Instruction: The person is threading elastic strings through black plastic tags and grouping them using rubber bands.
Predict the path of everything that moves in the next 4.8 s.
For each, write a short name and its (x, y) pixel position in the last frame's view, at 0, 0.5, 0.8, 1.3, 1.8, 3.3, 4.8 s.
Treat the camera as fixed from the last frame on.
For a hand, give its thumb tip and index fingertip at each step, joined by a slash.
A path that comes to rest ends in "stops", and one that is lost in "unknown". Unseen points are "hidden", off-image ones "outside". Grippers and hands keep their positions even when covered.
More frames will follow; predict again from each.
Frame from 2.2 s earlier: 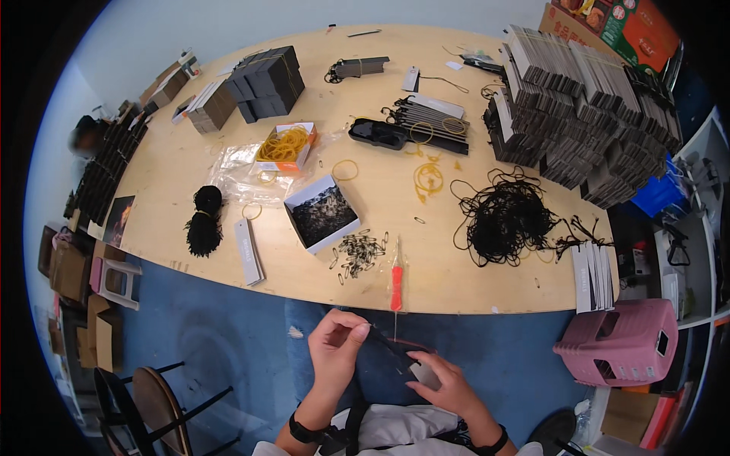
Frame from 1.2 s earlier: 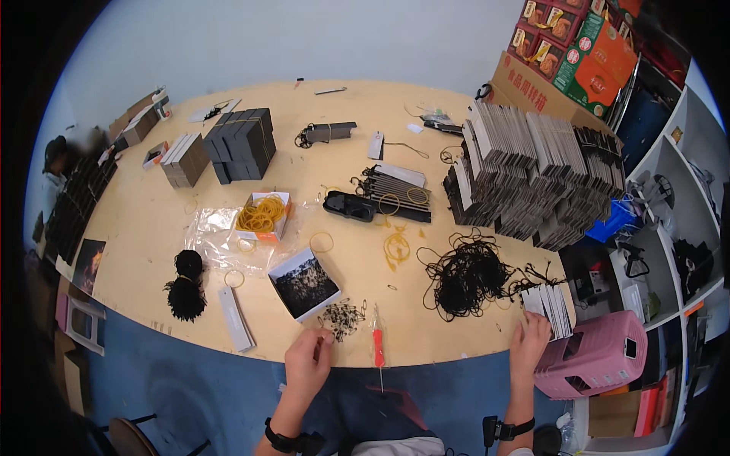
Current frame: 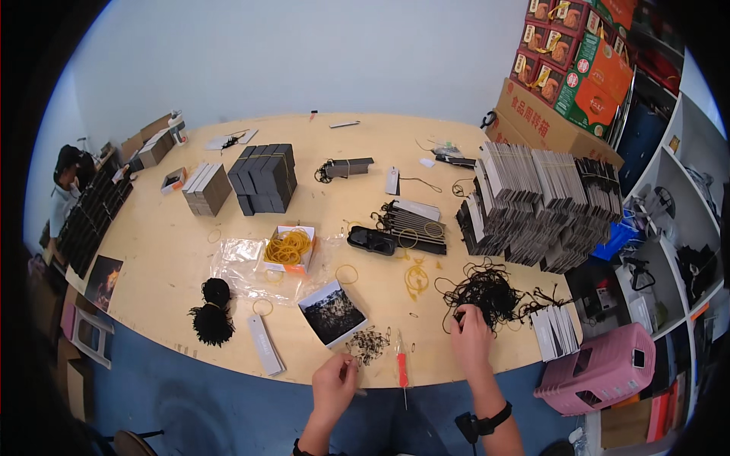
black elastic string: (460, 317) (503, 279) (561, 254) (449, 351) (423, 348) (457, 337) (452, 356)
black safety pin: (355, 360) (354, 359) (354, 358) hidden hidden (414, 314) (412, 312)
left hand: (354, 363)/(353, 363) (355, 362)/(353, 362) (352, 360)/(350, 361) (386, 363)/(383, 356) (403, 349)/(400, 342) (415, 341)/(417, 327) outside
right hand: (454, 320)/(461, 313) (506, 275)/(508, 273) (569, 226)/(569, 225) (448, 354)/(453, 352) (427, 351)/(432, 348) (451, 341)/(454, 343) outside/(615, 450)

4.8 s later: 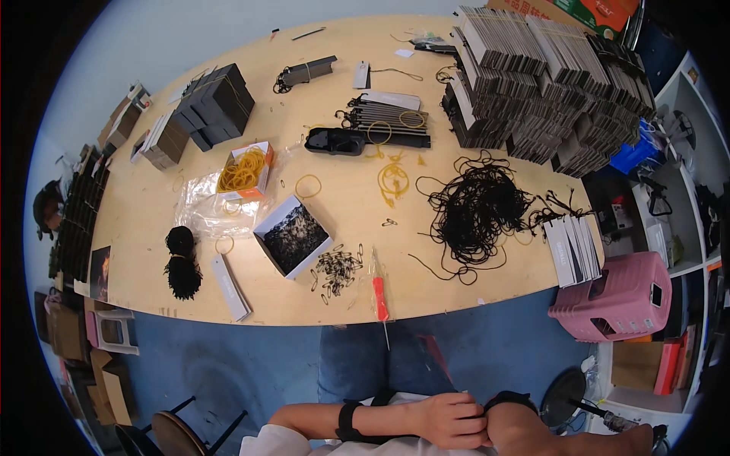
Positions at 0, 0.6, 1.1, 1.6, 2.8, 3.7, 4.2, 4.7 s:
left hand: (490, 439)/(480, 430) (484, 444)/(476, 436) (484, 444)/(473, 435) (483, 444)/(469, 434) (482, 439)/(467, 430) (478, 437)/(471, 426) stops

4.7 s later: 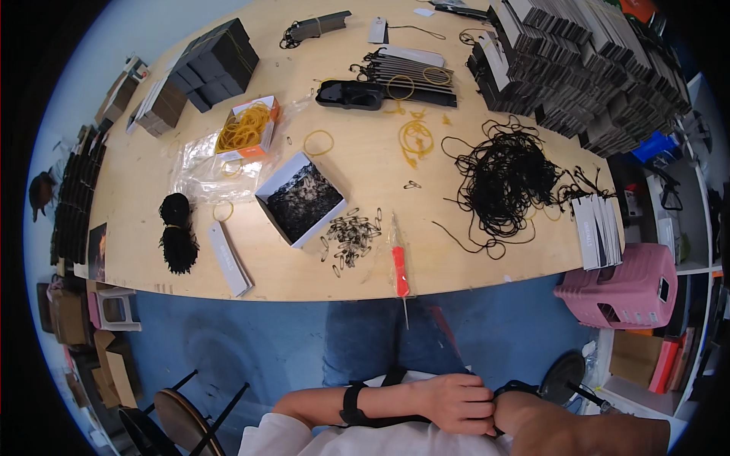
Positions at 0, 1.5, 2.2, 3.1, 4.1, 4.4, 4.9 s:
left hand: (494, 428)/(485, 417) (470, 395)/(483, 386) (391, 257)/(389, 254) (404, 317)/(409, 311) outside outside (326, 349)/(329, 335)

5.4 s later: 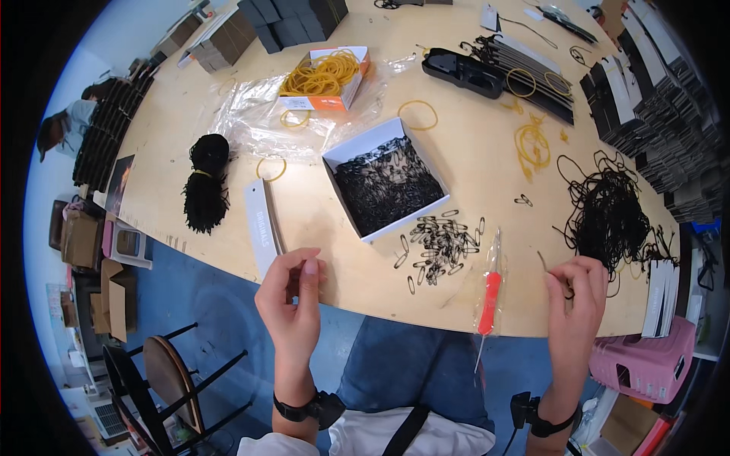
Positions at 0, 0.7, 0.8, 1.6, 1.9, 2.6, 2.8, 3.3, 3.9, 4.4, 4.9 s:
black elastic string: (559, 279) (524, 311) (526, 310) (536, 292) (546, 289) (546, 270) (544, 265) (543, 273) (544, 324) (533, 315) hidden
left hand: (311, 260)/(315, 255) (317, 254)/(321, 246) (317, 256)/(320, 247) (321, 280)/(327, 257) (322, 276)/(334, 258) (317, 259)/(324, 244) (323, 243)/(328, 226) (321, 224)/(321, 213) (332, 225)/(335, 215) (340, 230)/(340, 212) (368, 220)/(360, 200)
right hand: (552, 287)/(564, 273) (524, 305)/(523, 294) (526, 308)/(524, 301) (525, 288)/(528, 284) (532, 282)/(534, 280) (536, 265)/(533, 263) (535, 263)/(534, 264) (539, 270)/(539, 266) (449, 290)/(452, 284) (442, 271)/(446, 269) (420, 261)/(430, 245)

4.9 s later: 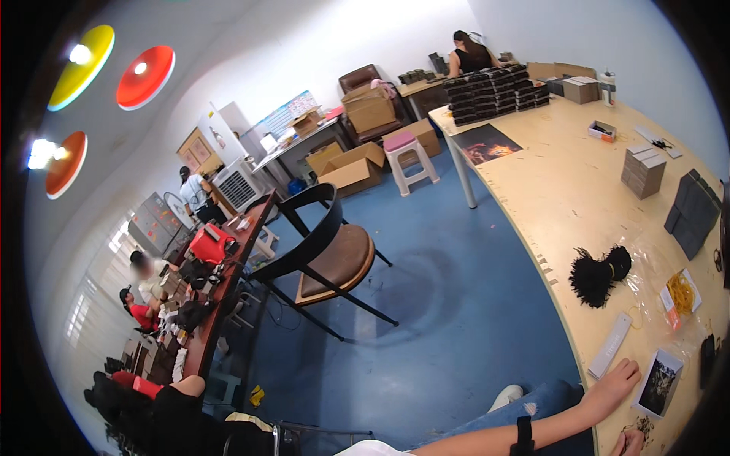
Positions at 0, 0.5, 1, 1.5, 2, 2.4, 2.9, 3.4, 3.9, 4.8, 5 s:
left hand: (624, 390)/(634, 378) (627, 397)/(639, 385) (639, 437)/(644, 428) (642, 435)/(640, 432) (636, 437)/(639, 431) (637, 442)/(641, 435) (636, 438)/(641, 433) (633, 441)/(638, 437) (632, 441)/(637, 437) (633, 440)/(633, 438) (631, 435)/(630, 435)
right hand: (624, 433)/(628, 431) (646, 445)/(646, 442) (645, 437)/(644, 431) (651, 435)/(649, 431) (643, 442)/(649, 435) (644, 446)/(651, 439) (644, 450)/(652, 443) (643, 452)/(651, 445) (637, 448)/(646, 438) (633, 449)/(637, 443) (634, 447)/(637, 444)

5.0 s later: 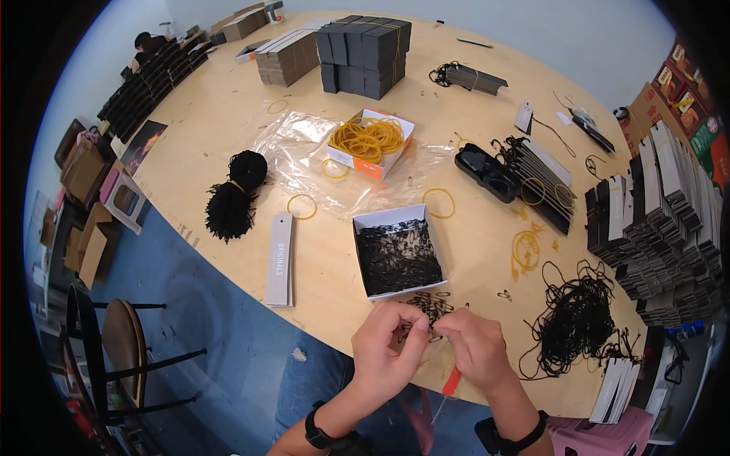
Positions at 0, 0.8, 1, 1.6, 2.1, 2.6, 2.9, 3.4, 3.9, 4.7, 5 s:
black elastic string: (433, 332) (433, 323) (436, 318) (513, 314) (461, 314) (449, 346) (442, 345) (444, 342) (449, 351) (445, 358) (445, 359)
black safety pin: (430, 329) (426, 325) (414, 312) (417, 307) hidden hidden hidden hidden hidden hidden hidden
left hand: (419, 322)/(418, 322) (421, 323)/(416, 324) (411, 313)/(407, 318) (415, 312)/(409, 314) (435, 335)/(434, 334) (438, 338)/(439, 337) (435, 335)/(436, 333) (435, 334)/(434, 334) (441, 350)/(439, 346) (434, 353)/(432, 353) (432, 359)/(429, 359)
right hand: (443, 328)/(441, 326) (440, 326)/(445, 319) (460, 322)/(460, 313) (626, 325)/(629, 300) (474, 321)/(481, 321) (448, 355)/(455, 350) (450, 348)/(458, 346) (460, 344)/(464, 343) (454, 348)/(458, 347) (448, 350)/(454, 346) (445, 354)/(453, 347)

